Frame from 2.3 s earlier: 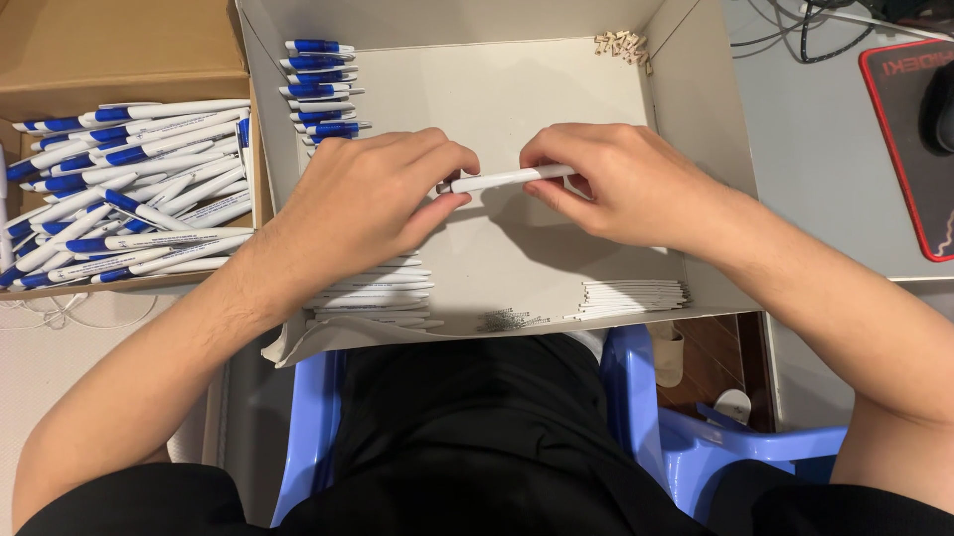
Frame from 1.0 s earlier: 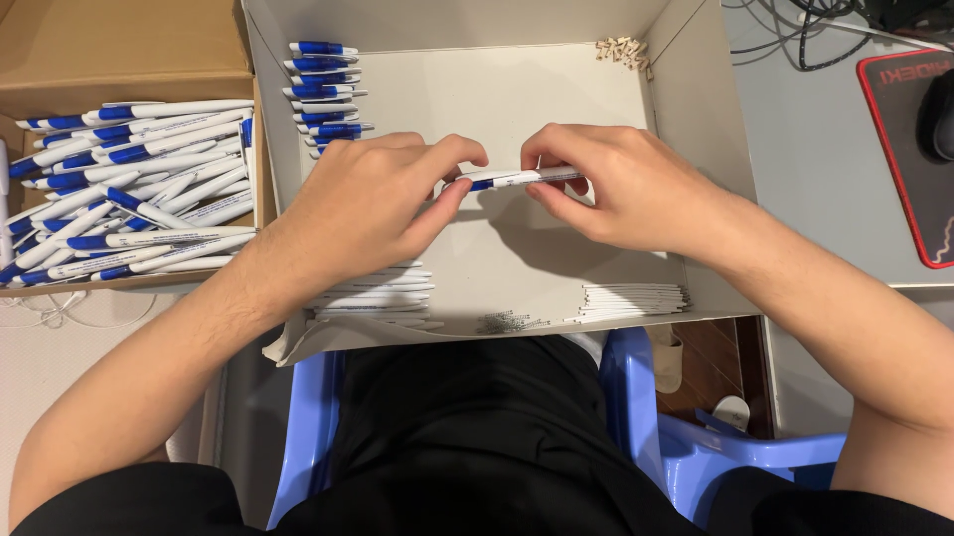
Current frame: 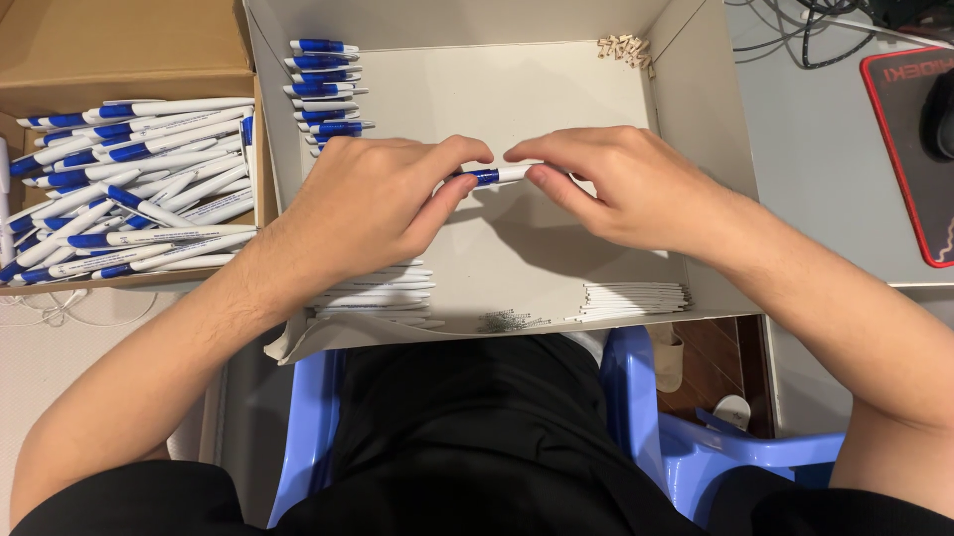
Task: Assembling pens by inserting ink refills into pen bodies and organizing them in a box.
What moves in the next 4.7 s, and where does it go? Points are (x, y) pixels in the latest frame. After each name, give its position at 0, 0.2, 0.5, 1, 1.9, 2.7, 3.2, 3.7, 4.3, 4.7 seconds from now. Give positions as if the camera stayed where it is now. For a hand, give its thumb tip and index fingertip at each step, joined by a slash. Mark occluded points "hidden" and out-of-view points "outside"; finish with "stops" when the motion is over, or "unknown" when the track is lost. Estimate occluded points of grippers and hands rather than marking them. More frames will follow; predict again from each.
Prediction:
blue pen top with white clip: (475, 177) (476, 181) (477, 182) (472, 185) (485, 181) (461, 166) (445, 149) (480, 155) (452, 142) (371, 116)
white pen barrel: (522, 173) (522, 175) (537, 173) (540, 176) (533, 172) (558, 146) (563, 163) (570, 182) (577, 177) (630, 111)
left hand: (464, 179)/(478, 158) (474, 203)/(475, 167) (471, 195)/(472, 167) (481, 202)/(480, 169) (462, 177)/(460, 189) (441, 175)/(458, 148) (446, 163)/(444, 132) (466, 163)/(488, 133) (456, 147)/(455, 132) (360, 118)/(376, 99)
right hand: (537, 177)/(510, 163) (534, 181)/(517, 174) (535, 186)/(525, 175) (533, 191)/(530, 174) (529, 184)/(521, 173) (546, 164)/(551, 148) (558, 139)/(575, 175) (545, 133)/(498, 180) (546, 127)/(503, 199) (599, 66)/(546, 121)

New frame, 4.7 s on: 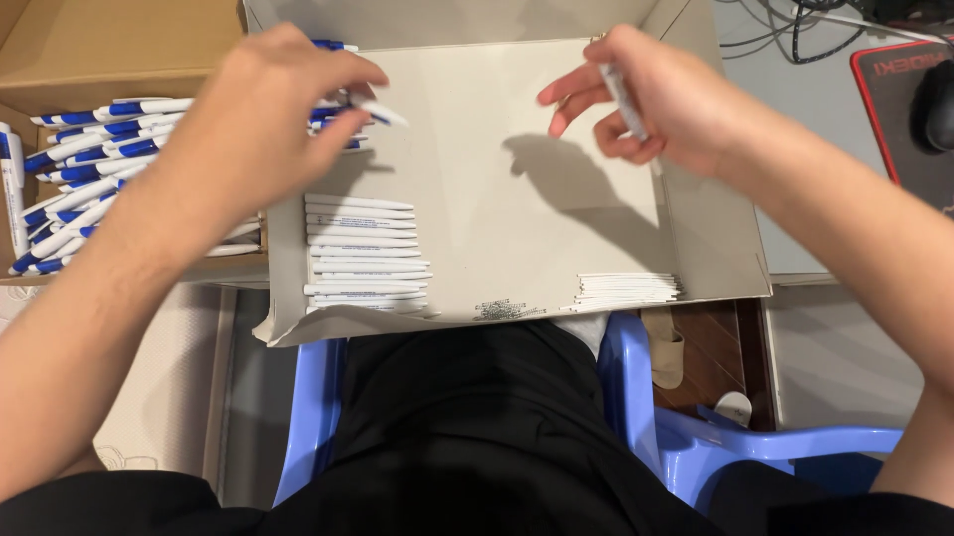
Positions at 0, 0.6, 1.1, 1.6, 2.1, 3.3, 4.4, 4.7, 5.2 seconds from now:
white pen barrel: (623, 101) hidden hidden (531, 135) (522, 147) (578, 139) (503, 285) (492, 227) (512, 170)
thin white ink refill: hidden hidden hidden hidden (497, 158) (477, 165) (484, 134) (492, 143) (480, 143)
left hand: (362, 110)/(377, 92) (312, 59)/(318, 60) (308, 66)/(300, 70) (491, 164)/(488, 127) (487, 165)/(491, 161) (397, 179)/(412, 181) (409, 145)/(426, 153) (425, 149)/(441, 157) (453, 148)/(470, 120)
right hand: (593, 58)/(543, 112) (622, 16)/(620, 67) (611, 28)/(613, 62) (522, 153)/(529, 147) (539, 162)/(546, 141) (562, 157)/(556, 149) (511, 289)/(530, 292) (505, 236)/(483, 221) (502, 183)/(514, 179)

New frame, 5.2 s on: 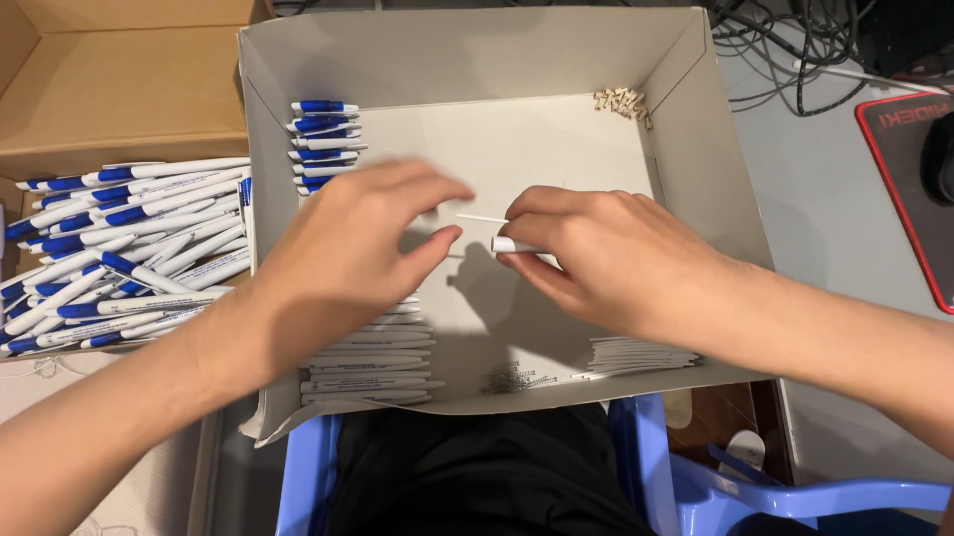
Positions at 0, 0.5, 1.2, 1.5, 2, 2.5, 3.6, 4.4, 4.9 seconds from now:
thin white ink refill: (484, 219) (542, 258) (598, 295) (616, 308) (617, 339) (623, 357) (624, 355) (650, 352) (650, 352)
white and blue click pen: hidden hidden hidden hidden hidden hidden (172, 218) (381, 151) (518, 210)
left hand: (457, 232)/(474, 203) (470, 255)/(484, 234) (245, 310)/(266, 318) (274, 303)/(280, 346) (309, 305)/(306, 338) (291, 307)/(307, 346) (158, 228)/(159, 224) (338, 181)/(348, 142) (465, 231)/(475, 210)
right hand: (508, 261)/(519, 253) (502, 270)/(518, 234) (632, 270)/(624, 261) (681, 289)/(631, 299) (663, 317)/(663, 335) (668, 327)/(683, 348) (628, 325)/(658, 331) (591, 214)/(589, 166) (568, 221)/(558, 203)

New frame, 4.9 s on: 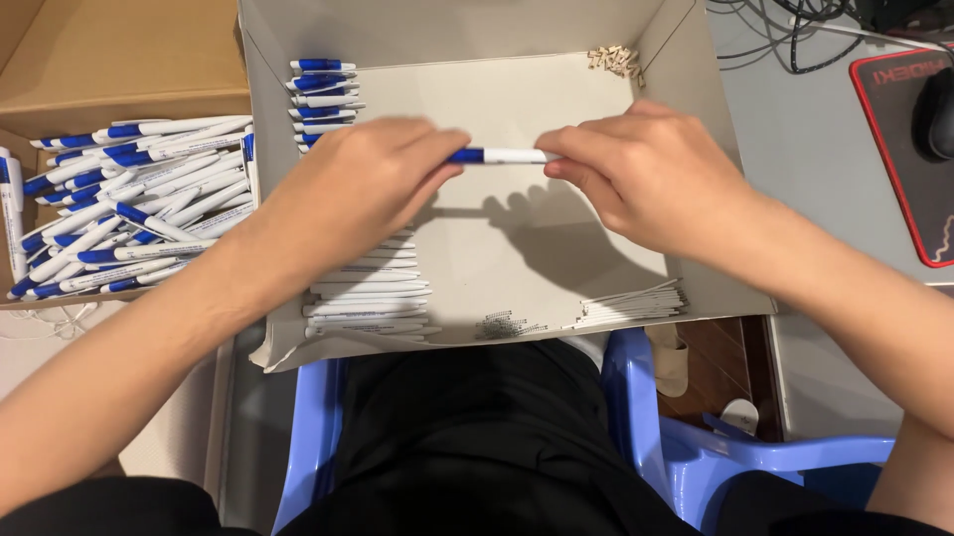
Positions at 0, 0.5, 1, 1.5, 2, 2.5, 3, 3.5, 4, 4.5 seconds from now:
white and blue click pen: (504, 155) (507, 181) (511, 184) (512, 196) (511, 204) (507, 218) (509, 215) stops
left hand: (453, 175)/(463, 155) (464, 194)/(457, 177) (473, 214)/(466, 179) (468, 204)/(459, 191) (475, 210)/(436, 215) (474, 237)/(433, 247) (476, 227)/(454, 214) (470, 216)/(452, 205) (468, 223)/(456, 209) (466, 225)/(458, 210)
right hand: (552, 167)/(543, 150) (537, 195)/(531, 167) (546, 189)/(525, 172) (552, 198)/(542, 197) (536, 211)/(554, 210) (535, 211)/(550, 214) (533, 216)/(538, 210) (552, 196)/(540, 192) (547, 203)/(544, 191) (547, 206)/(545, 201)

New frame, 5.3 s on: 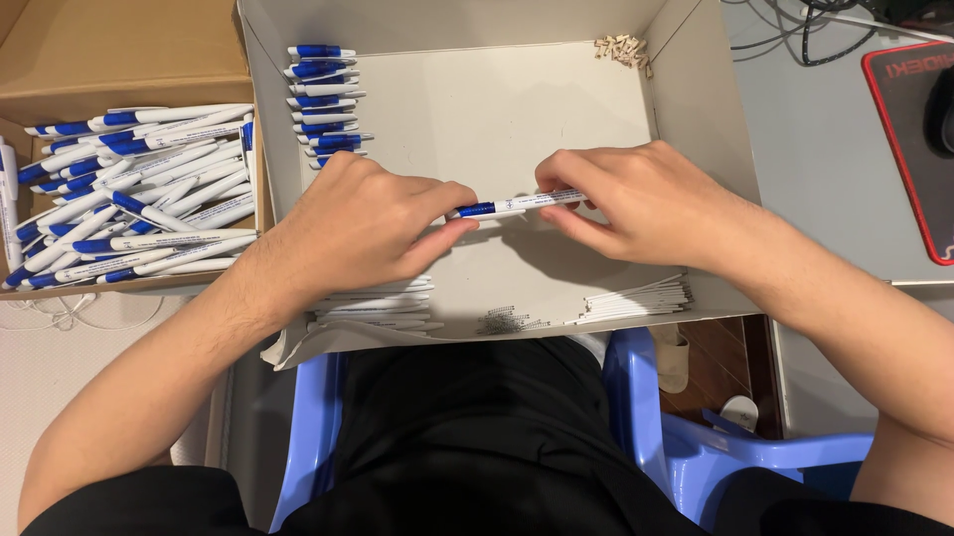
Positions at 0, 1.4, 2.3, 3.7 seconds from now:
white and blue click pen: (516, 204) (492, 212) (499, 226) (502, 226)
left hand: (468, 221)/(460, 205) (441, 228)/(442, 220) (447, 244)/(448, 238) (448, 242)/(451, 235)
right hand: (547, 213)/(553, 189) (549, 214)/(547, 201) (550, 229)/(551, 216) (550, 225)/(538, 218)

